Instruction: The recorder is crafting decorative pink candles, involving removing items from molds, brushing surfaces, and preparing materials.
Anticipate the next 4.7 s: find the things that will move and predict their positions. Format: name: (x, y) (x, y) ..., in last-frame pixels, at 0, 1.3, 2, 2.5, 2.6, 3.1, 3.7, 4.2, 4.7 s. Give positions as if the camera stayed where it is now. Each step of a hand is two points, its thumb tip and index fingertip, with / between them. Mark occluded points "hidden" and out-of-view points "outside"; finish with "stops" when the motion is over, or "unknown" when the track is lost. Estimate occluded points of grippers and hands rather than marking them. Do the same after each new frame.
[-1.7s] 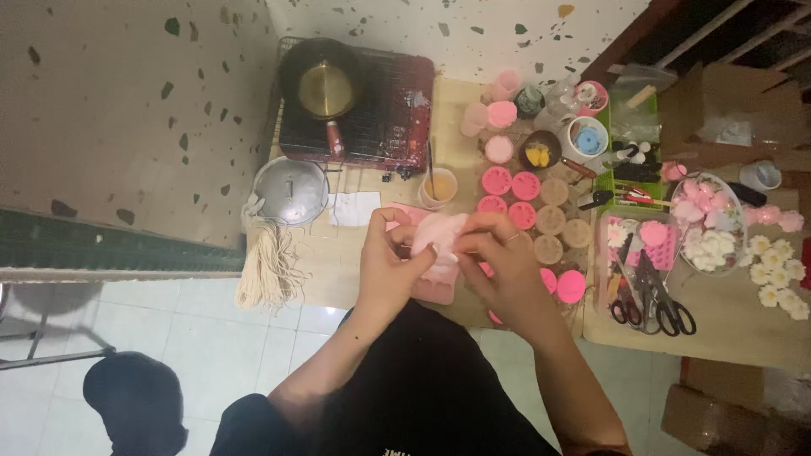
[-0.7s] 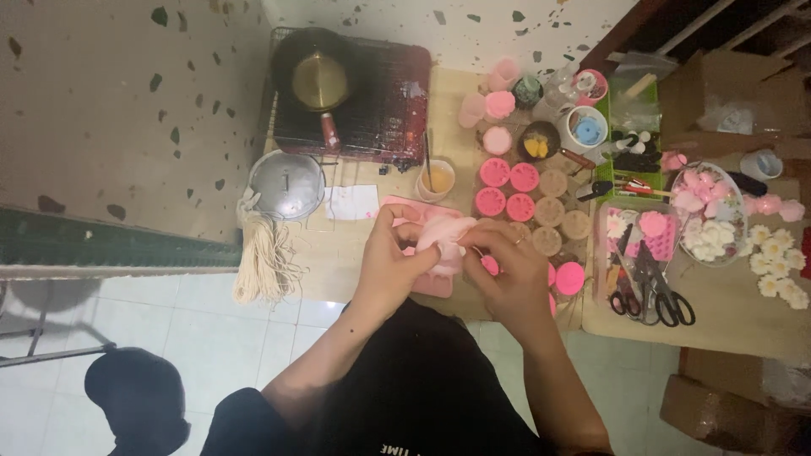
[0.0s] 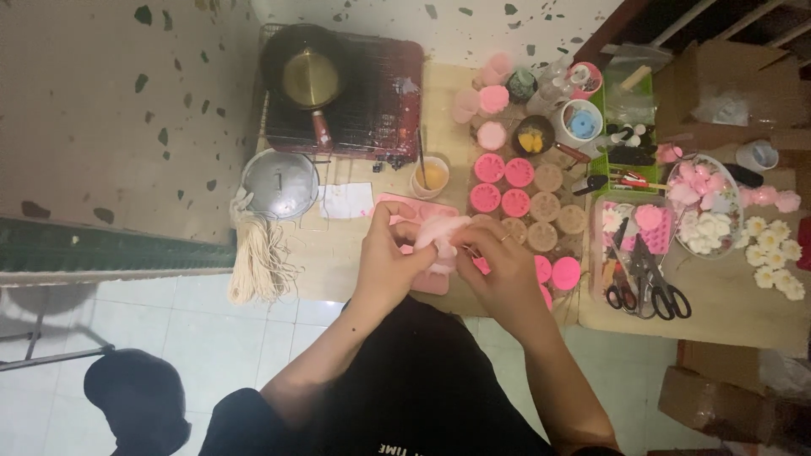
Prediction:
empty pale pink silicone mold: (441, 238) (446, 238) (447, 239) (452, 234) (451, 234) (453, 231) (456, 236) (466, 230) (491, 225)
left hand: (433, 247)/(413, 215) (434, 245)/(443, 216) (439, 243)/(441, 216) (450, 249)/(449, 224) (447, 248)/(445, 222) (448, 239)/(443, 223) (448, 240)/(444, 223) (452, 242)/(449, 227) (464, 229)/(467, 226)
right hand: (459, 254)/(459, 240) (461, 253)/(464, 242) (462, 254)/(463, 240) (457, 251)/(461, 239) (455, 247)/(460, 238) (456, 248)/(461, 239) (465, 247)/(467, 241) (472, 243)/(475, 234) (494, 229)/(504, 208)

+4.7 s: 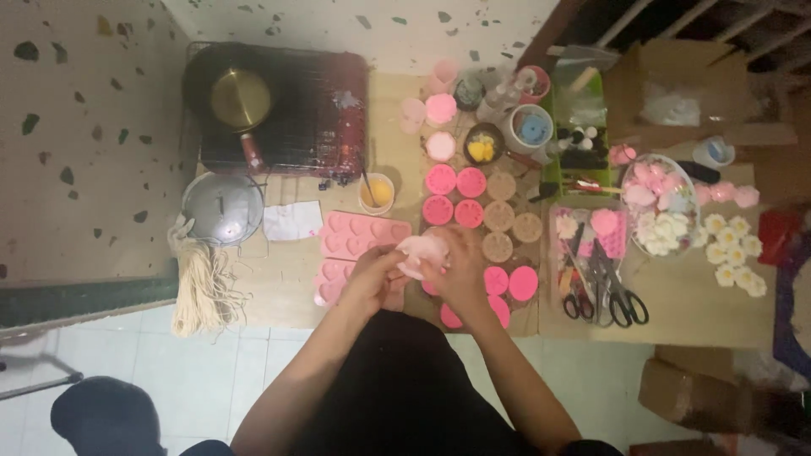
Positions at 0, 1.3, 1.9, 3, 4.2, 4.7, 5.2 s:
empty pale pink silicone mold: (422, 255) (411, 144) stops
pale pink silicone mold with flower candle: (440, 146) (441, 136) (384, 210) (393, 280) (548, 369) (673, 420) (773, 397)
left hand: (402, 255)/(408, 249) (343, 334)/(335, 334) (396, 224)/(382, 196) (402, 280)/(408, 259) (531, 356)/(552, 355) (653, 407)/(652, 395) (743, 382)/(735, 369)
right hand: (423, 260)/(432, 238) (421, 142)/(453, 134) (406, 223)/(418, 213) (420, 284)/(422, 294) (551, 406)/(545, 411) (657, 428)/(635, 439) (780, 434)/(751, 436)

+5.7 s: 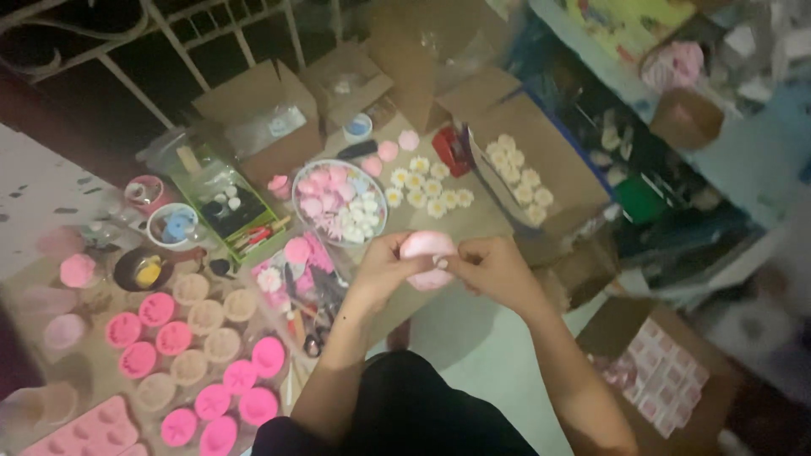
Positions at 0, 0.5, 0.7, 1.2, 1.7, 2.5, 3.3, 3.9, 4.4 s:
pale pink silicone mold with flower candle: (428, 260) (470, 189) (487, 166) (493, 154) (491, 139) (492, 136) (504, 146) (490, 149) (506, 140)
left hand: (430, 259)/(435, 244) (473, 189)/(479, 174) (491, 166)/(493, 152) (504, 155)/(498, 136) (500, 140)/(497, 124) (494, 136)/(496, 123) (509, 158)/(509, 130) (501, 155)/(495, 133) (507, 155)/(508, 130)
right hand: (453, 258)/(460, 272) (502, 195)/(506, 206) (524, 168)/(525, 179) (517, 152)/(528, 159) (525, 135)/(537, 142) (526, 128)/(533, 138) (534, 145)/(548, 146) (512, 145)/(527, 151) (550, 134)/(560, 144)

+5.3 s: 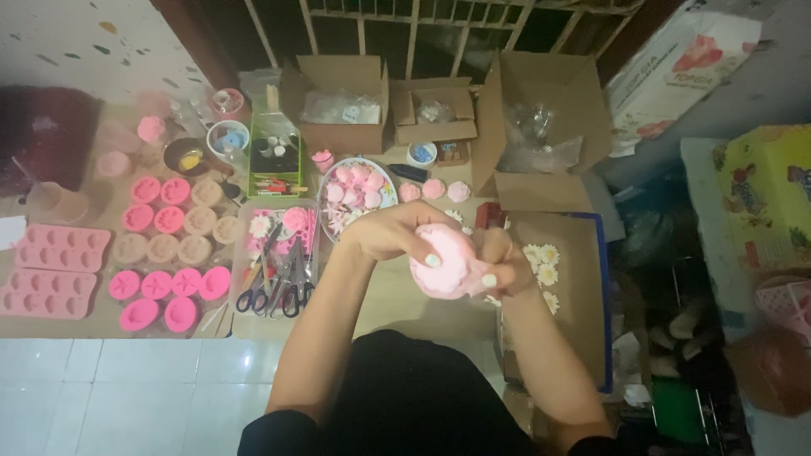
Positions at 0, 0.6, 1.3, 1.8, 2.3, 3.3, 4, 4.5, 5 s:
pale pink silicone mold with flower candle: (444, 262) (430, 255) (429, 254) (431, 275) (438, 276) (434, 279) (433, 235) (443, 274) (438, 232)
left hand: (430, 263)/(461, 248) (427, 273)/(446, 248) (422, 274)/(451, 250) (419, 291)/(450, 270) (419, 295)/(457, 271) (416, 292)/(449, 276) (432, 251)/(445, 228) (425, 289)/(455, 260) (436, 243)/(457, 224)
right hand: (479, 277)/(486, 292) (458, 262)/(469, 280) (459, 278)/(472, 293) (453, 295)/(471, 300) (470, 299)/(493, 300) (462, 290)/(485, 295) (444, 256)/(462, 260) (467, 287)/(482, 301) (456, 261)/(455, 266)

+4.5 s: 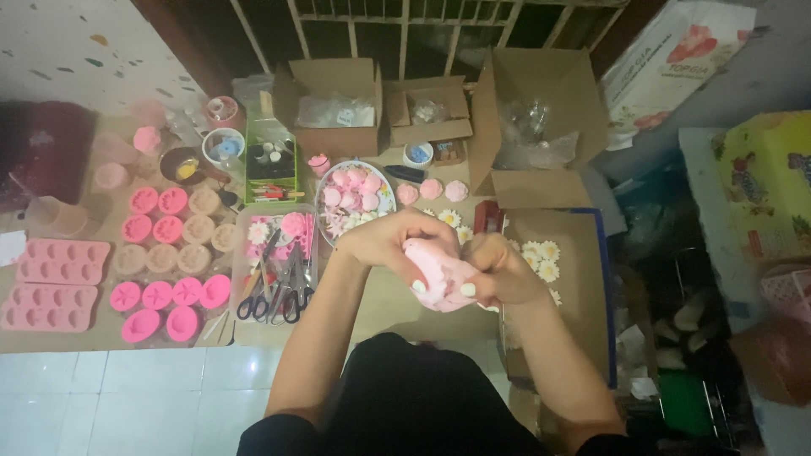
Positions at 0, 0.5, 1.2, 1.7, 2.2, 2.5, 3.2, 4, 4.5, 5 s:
pale pink silicone mold with flower candle: (440, 275) (433, 233) (438, 284) (433, 285) (430, 281) (440, 288) (443, 292) (433, 251) (445, 284) (436, 243)
left hand: (422, 290)/(451, 260) (431, 244)/(452, 223) (422, 302)/(453, 273) (420, 305)/(447, 275) (416, 292)/(447, 270) (420, 305)/(447, 279) (416, 307)/(441, 283) (427, 266)/(452, 241) (423, 301)/(449, 276) (433, 254)/(452, 227)
right hand: (464, 287)/(480, 300) (452, 261)/(451, 266) (460, 305)/(471, 311) (457, 305)/(483, 310) (452, 295)/(473, 294) (461, 300)/(491, 298) (472, 293)/(486, 303) (453, 268)/(463, 276) (467, 299)/(490, 307) (445, 266)/(470, 262)

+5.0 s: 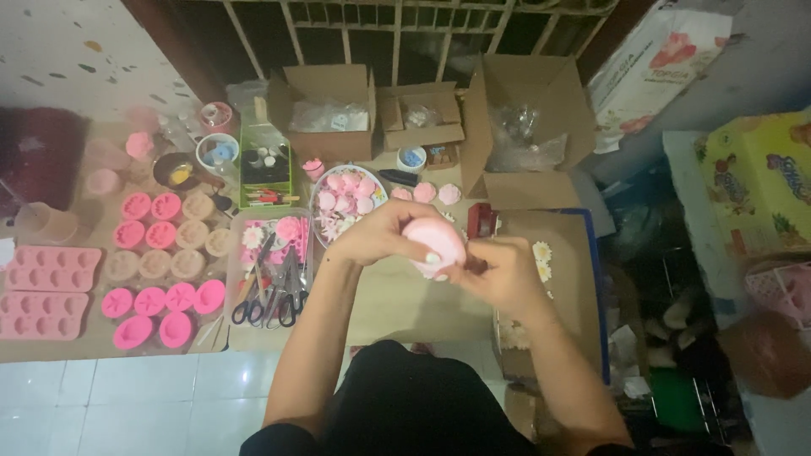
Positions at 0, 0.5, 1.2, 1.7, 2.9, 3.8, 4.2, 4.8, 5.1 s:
pale pink silicone mold with flower candle: (433, 247) (446, 288) (439, 245) (444, 291) (436, 304) (439, 304) (439, 286) (448, 243) (452, 244)
left hand: (431, 258)/(449, 231) (424, 299)/(457, 276) (441, 250)/(454, 231) (426, 307)/(455, 283) (414, 313)/(445, 294) (408, 317)/(441, 296) (414, 296)/(444, 270) (430, 229)/(441, 232) (438, 223)/(441, 228)
right hand: (443, 270)/(468, 265) (466, 305)/(496, 310) (447, 267)/(467, 255) (463, 303)/(482, 307) (453, 323)/(490, 314) (471, 317)/(489, 318) (466, 298)/(479, 303) (486, 243)/(477, 244) (485, 239)/(478, 236)

